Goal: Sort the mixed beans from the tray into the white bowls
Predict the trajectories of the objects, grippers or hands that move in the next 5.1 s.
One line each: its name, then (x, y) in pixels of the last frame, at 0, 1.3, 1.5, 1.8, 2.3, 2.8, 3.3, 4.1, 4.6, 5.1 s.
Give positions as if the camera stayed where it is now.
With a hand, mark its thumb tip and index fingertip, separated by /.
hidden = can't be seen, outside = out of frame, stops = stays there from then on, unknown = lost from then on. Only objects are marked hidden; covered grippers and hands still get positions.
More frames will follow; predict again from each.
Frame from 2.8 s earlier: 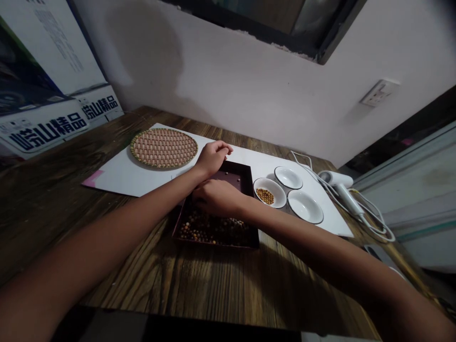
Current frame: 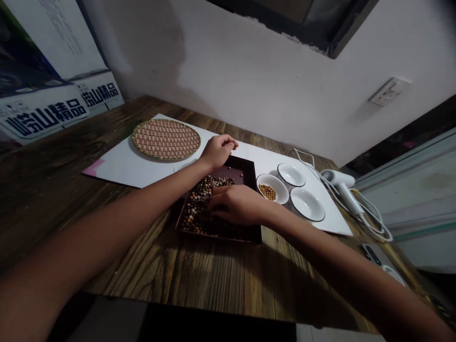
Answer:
right hand: (215, 212)/(210, 214) (216, 205)/(220, 209) (211, 208)/(214, 212) (211, 207)/(212, 213) (269, 184)/(268, 185) (220, 212)/(217, 219) (216, 207)/(218, 212) (209, 216)/(205, 223) (204, 216)/(202, 223) (264, 181)/(259, 182)

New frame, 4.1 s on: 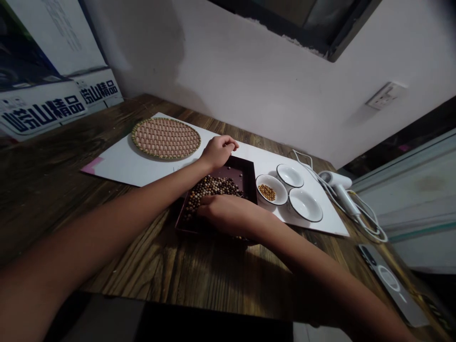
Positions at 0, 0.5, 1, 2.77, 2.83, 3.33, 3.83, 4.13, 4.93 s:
right hand: (209, 215)/(205, 223) (203, 215)/(201, 222) (263, 182)/(259, 182) (272, 187)/(270, 188) (274, 189)/(270, 189) (279, 182)/(274, 186) (248, 222)/(246, 233) (251, 226)/(250, 237) (278, 189)/(276, 191)

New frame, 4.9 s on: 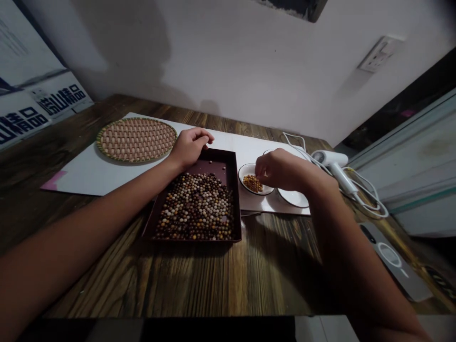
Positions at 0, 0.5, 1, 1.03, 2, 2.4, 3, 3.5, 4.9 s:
right hand: (261, 178)/(259, 180) (227, 216)/(224, 223) (222, 214)/(217, 218) (221, 213)/(217, 219) (230, 218)/(218, 224) (223, 218)/(219, 227) (215, 220)/(216, 225) (251, 182)/(246, 187) (200, 217)/(201, 224)

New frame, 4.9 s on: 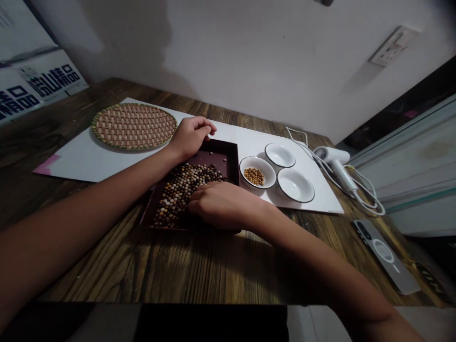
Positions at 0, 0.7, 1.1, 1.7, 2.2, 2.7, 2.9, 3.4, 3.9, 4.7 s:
right hand: (200, 208)/(200, 215) (242, 194)/(235, 200) (234, 208)/(232, 215) (250, 178)/(247, 183) (260, 173)/(256, 175) (263, 166)/(254, 168) (257, 174)/(249, 175) (252, 174)/(251, 178) (251, 175)/(243, 176) (225, 201)/(218, 208)

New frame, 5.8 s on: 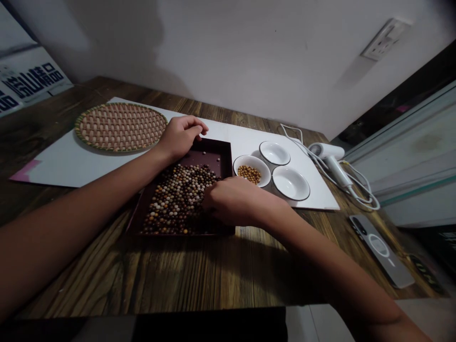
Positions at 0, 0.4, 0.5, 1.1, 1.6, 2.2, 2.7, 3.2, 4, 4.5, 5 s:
right hand: (217, 209)/(215, 214) (220, 203)/(227, 207) (225, 204)/(229, 208) (227, 217)/(225, 220) (222, 212)/(219, 217) (222, 214)/(216, 215) (222, 201)/(217, 197) (249, 169)/(243, 169) (220, 177)/(215, 184) (217, 186)/(219, 194) (214, 172)/(222, 179)

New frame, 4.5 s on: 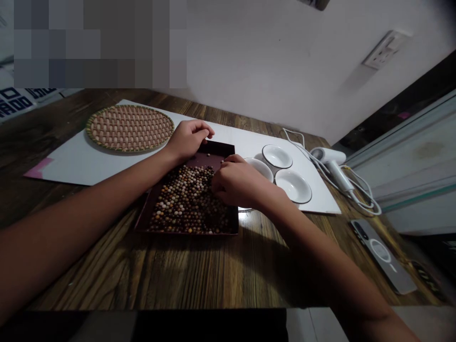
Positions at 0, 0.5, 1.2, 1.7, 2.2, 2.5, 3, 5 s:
left hand: (208, 133)/(213, 135) (208, 133)/(213, 135) (208, 133)/(213, 135) (208, 133)/(213, 136) (208, 133)/(213, 135) (208, 133)/(213, 135) (209, 133)/(213, 136) (197, 145)/(209, 145)
right hand: (221, 187)/(223, 195) (219, 174)/(226, 180) (232, 191)/(230, 196) (228, 193)/(229, 197) (225, 220)/(221, 229) (225, 220)/(223, 224) (225, 215)/(224, 217) (233, 238)/(238, 236)

